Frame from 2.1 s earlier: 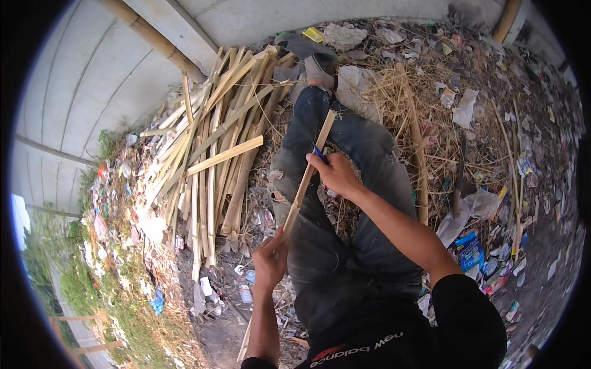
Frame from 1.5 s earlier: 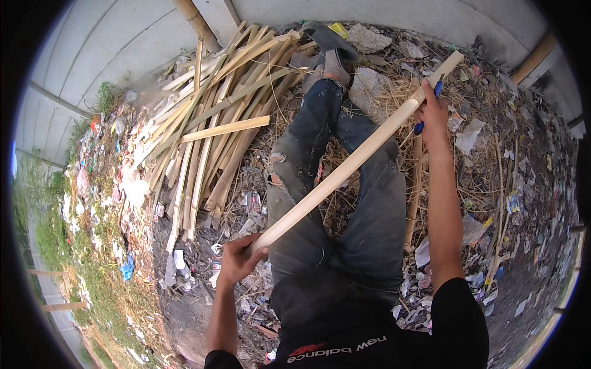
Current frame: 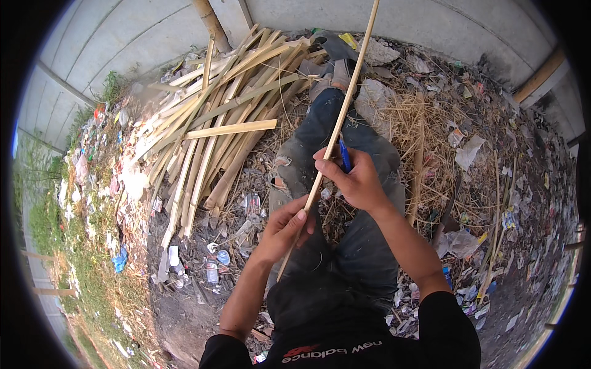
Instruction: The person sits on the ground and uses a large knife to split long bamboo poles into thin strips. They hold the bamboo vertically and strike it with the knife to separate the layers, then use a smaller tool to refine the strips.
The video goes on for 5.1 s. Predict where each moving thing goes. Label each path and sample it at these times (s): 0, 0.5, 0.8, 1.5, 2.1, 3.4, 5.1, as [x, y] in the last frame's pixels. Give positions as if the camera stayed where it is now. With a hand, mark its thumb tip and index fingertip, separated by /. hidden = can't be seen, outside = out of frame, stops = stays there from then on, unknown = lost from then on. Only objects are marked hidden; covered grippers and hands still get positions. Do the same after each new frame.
pale thin bamboo strip: [332, 143] [354, 132] [355, 122] [250, 122] [272, 236] [275, 221] [283, 222]
small blue utility knife: [344, 155] [383, 122] [375, 127] [334, 197] [345, 161] [342, 157] [309, 202]
left hand: [306, 209]/[319, 195] [305, 234]/[307, 213] [314, 219]/[317, 202] [300, 197]/[294, 171] [283, 220]/[281, 222] [281, 217]/[276, 211] [291, 222]/[285, 213]
right hand: [318, 163]/[318, 162] [362, 117]/[351, 110] [349, 129]/[342, 118] [331, 211]/[325, 197] [326, 171]/[341, 167] [338, 155]/[345, 164] [303, 205]/[318, 203]

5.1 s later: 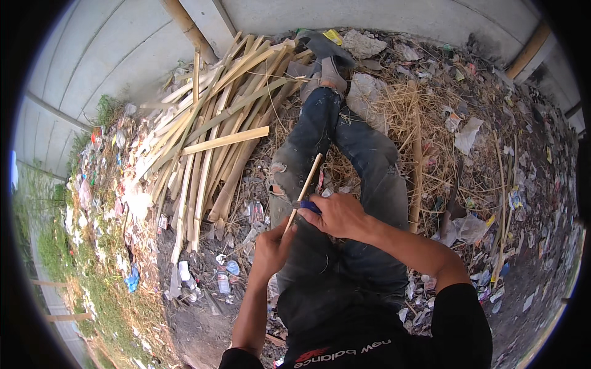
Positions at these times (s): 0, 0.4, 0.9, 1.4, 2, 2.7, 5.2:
pale thin bamboo strip: [286, 229] [283, 230] [252, 272] [251, 269] [235, 258] [515, 98] hidden
small blue utility knife: [309, 206] [337, 153] [308, 206] [311, 194] [334, 209] [532, 246] [423, 251]
wide yellow bamboo slat: [225, 140] [225, 140] [225, 140] [225, 140] [225, 140] [225, 140] outside
machete with brown handle: [453, 190] [453, 190] [453, 190] [453, 190] [453, 190] [453, 190] [452, 245]
left hand: [294, 228]/[287, 219] [289, 230]/[283, 222] [292, 223]/[282, 217] [289, 221]/[281, 220] [303, 226]/[304, 215] [240, 172]/[232, 162] unknown
right hand: [303, 210]/[319, 206] [329, 158]/[339, 166] [305, 205]/[319, 203] [304, 200]/[318, 198] [336, 210]/[330, 197] [527, 238]/[530, 240] [438, 244]/[435, 252]

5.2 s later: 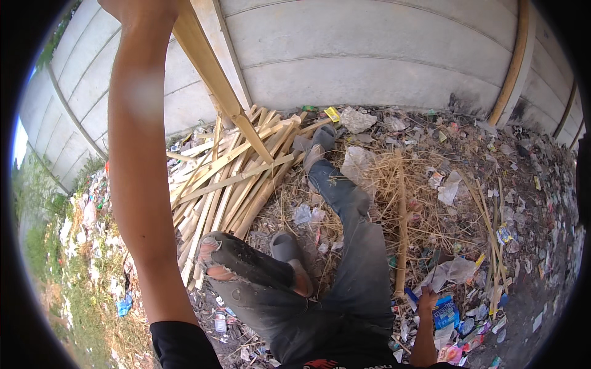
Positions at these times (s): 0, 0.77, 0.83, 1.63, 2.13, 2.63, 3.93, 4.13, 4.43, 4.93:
wide yellow bamboo slat: [211, 72] [271, 97] [273, 95] [280, 96] [280, 95] [272, 93] [267, 95] [268, 93] [258, 94] [246, 95]
machete with brown handle: [431, 277] [412, 125] [402, 118] [309, 163] [309, 167] [328, 211] [337, 125] [313, 203] [304, 191] [317, 218]
right hand: [424, 286]/[423, 294] [443, 189]/[430, 206] [431, 178]/[414, 197] [345, 201]/[329, 225] [336, 210]/[326, 235] [340, 225]/[331, 246] [330, 206]/[323, 223] [317, 229]/[314, 242] [311, 227]/[310, 243] [320, 233]/[318, 248]

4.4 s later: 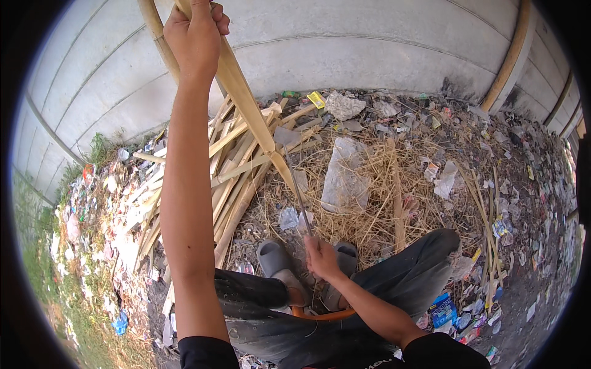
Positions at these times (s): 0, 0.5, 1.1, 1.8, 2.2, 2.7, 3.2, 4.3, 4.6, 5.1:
wide yellow bamboo slat: [238, 88] [221, 90] [271, 88] [267, 89] [279, 87] [277, 89] [274, 88] [285, 83] [283, 84] [270, 83]
machete with brown handle: [300, 203] [315, 228] [392, 137] [469, 117] [423, 119] [492, 108] [449, 90] [356, 146] [345, 150] [474, 103]
left hand: outside/[210, 3] [160, 3]/[186, 10] outside outside outside outside outside/[257, 2] outside outside outside/[246, 3]
right hand: [308, 239]/[308, 254] [318, 240]/[316, 256] [378, 217]/[353, 238] [483, 183]/[433, 202] [435, 177]/[395, 203] [486, 170]/[419, 182] [451, 150]/[397, 171] [371, 190]/[352, 221] [361, 197]/[346, 227] [420, 165]/[381, 187]

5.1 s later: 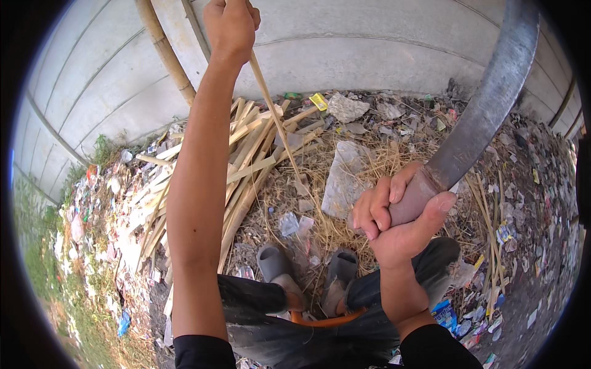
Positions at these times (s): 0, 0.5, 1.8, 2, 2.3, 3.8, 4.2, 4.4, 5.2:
wide yellow bamboo slat: [264, 90] [275, 88] [261, 88] [264, 87] [264, 89] [255, 76] [257, 84] [260, 86] [268, 96]
machete with brown handle: [482, 115] [461, 98] [396, 116] [380, 120] [379, 114] [291, 178] [397, 118] [298, 189] [350, 121]
left hand: outside/[236, 7] outside/[261, 2] outside/[219, 3] outside outside/[244, 4] outside/[224, 8] outside/[229, 19] outside/[235, 15] outside/[228, 5]
right hand: [419, 183]/[376, 204] [417, 169]/[372, 198] [397, 181]/[365, 217] [388, 182]/[359, 219] [388, 178]/[359, 216] [311, 218]/[303, 238] [362, 187]/[335, 214] [312, 218]/[305, 240] [343, 191]/[324, 224]

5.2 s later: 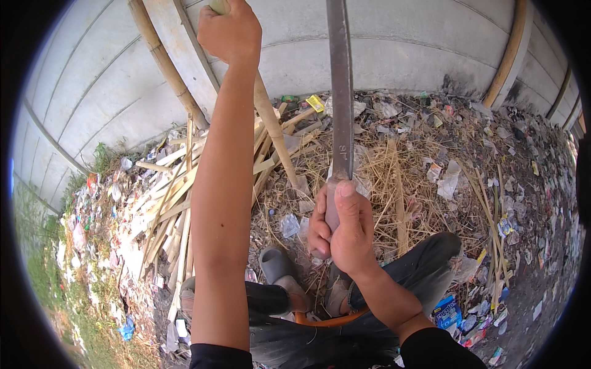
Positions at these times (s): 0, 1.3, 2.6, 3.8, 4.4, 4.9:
wide yellow bamboo slat: [261, 100] [261, 100] [230, 96] stops
machete with brown handle: [343, 120] [301, 134] [284, 219] [318, 217] [313, 220] [313, 215]
left hand: outside/[220, 11] outside/[225, 4] outside/[194, 28] [169, 3]/[189, 32] [176, 2]/[197, 29] [165, 9]/[188, 32]
right hand: [338, 189]/[321, 222] [319, 195]/[308, 222] [298, 269]/[299, 286] [312, 238]/[311, 250] [318, 235]/[312, 242] [322, 229]/[317, 235]

